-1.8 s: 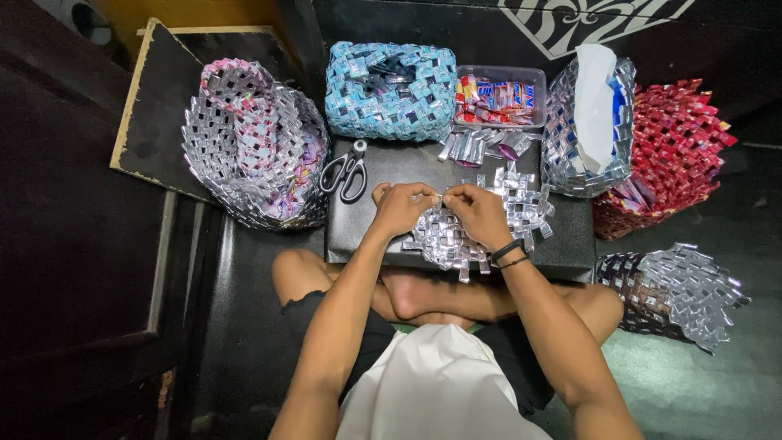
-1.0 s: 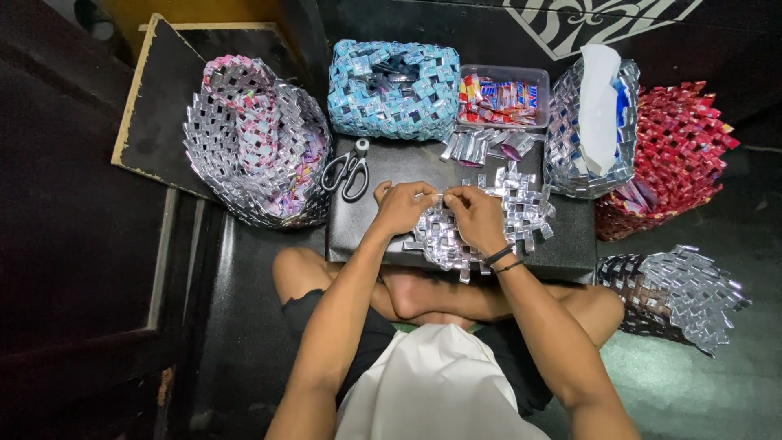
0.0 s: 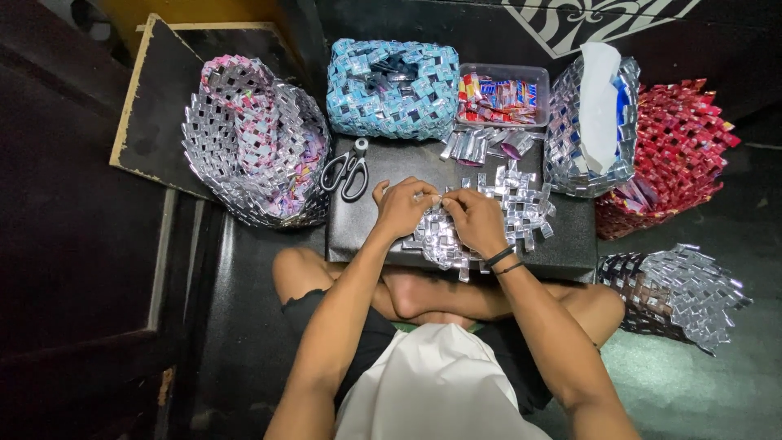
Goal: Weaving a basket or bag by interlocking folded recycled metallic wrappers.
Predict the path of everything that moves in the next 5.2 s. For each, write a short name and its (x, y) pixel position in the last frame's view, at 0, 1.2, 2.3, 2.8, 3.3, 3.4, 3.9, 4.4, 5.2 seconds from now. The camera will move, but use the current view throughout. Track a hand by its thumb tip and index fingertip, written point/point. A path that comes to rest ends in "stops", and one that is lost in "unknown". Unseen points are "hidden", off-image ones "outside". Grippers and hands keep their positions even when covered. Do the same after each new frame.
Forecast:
folded silver wrapper strip: hidden hidden hidden hidden hidden hidden hidden (455, 148) (458, 164)
right hand: (448, 200)/(444, 201) (449, 201)/(447, 198) (449, 204)/(447, 198) (457, 194)/(451, 185) (477, 192)/(473, 187) (487, 215)/(479, 204) (475, 237)/(477, 221) (466, 156)/(460, 146) (451, 159)/(452, 156)

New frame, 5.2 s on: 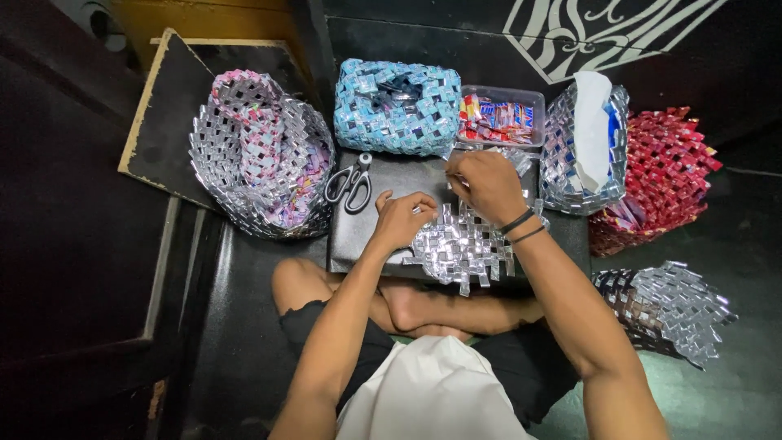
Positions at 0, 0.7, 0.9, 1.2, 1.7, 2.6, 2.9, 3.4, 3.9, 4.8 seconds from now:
folded silver wrapper strip: (457, 180) (445, 205) (442, 205) (434, 208) (436, 207) (437, 207) (436, 205) (436, 207) (433, 209) (440, 213)
left hand: (432, 216)/(434, 208) (427, 211)/(428, 201) (428, 210)/(422, 202) (429, 210)/(420, 200) (430, 209)/(421, 201) (431, 209)/(419, 201) (430, 208)/(419, 201) (430, 209)/(419, 200) (429, 211)/(417, 202) (432, 219)/(428, 205)
right hand: (451, 175)/(452, 172) (461, 201)/(442, 204) (450, 207)/(445, 212) (440, 210)/(440, 204) (443, 211)/(441, 211) (445, 210)/(442, 211) (445, 209)/(442, 210) (445, 212)/(441, 212) (442, 218)/(440, 215) (449, 219)/(449, 213)

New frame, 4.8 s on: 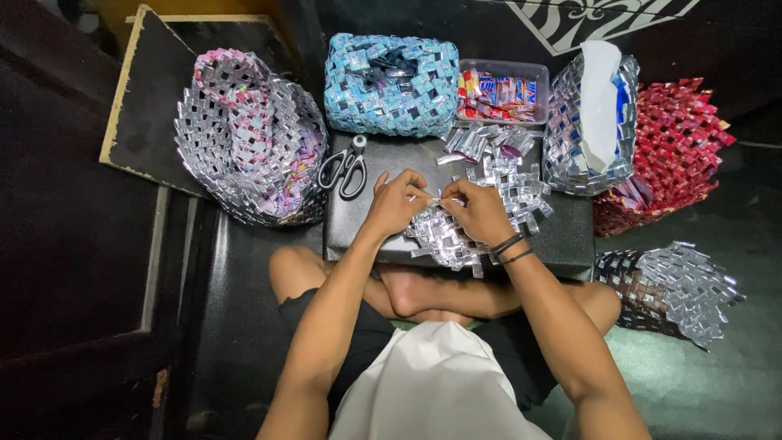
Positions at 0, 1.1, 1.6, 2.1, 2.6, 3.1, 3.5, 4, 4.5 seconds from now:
left hand: (427, 204)/(423, 190) (427, 204)/(414, 181) (421, 208)/(421, 183) (421, 210)/(426, 183) (421, 209)/(430, 185) (429, 189)/(430, 184) (428, 191)/(429, 184) (428, 190)/(430, 176) (424, 191)/(427, 187)
right hand: (445, 204)/(445, 198) (433, 200)/(431, 188) (431, 200)/(432, 201) (431, 200)/(433, 199) (428, 195)/(431, 197) (442, 184)/(437, 187) (436, 190)/(440, 186) stops

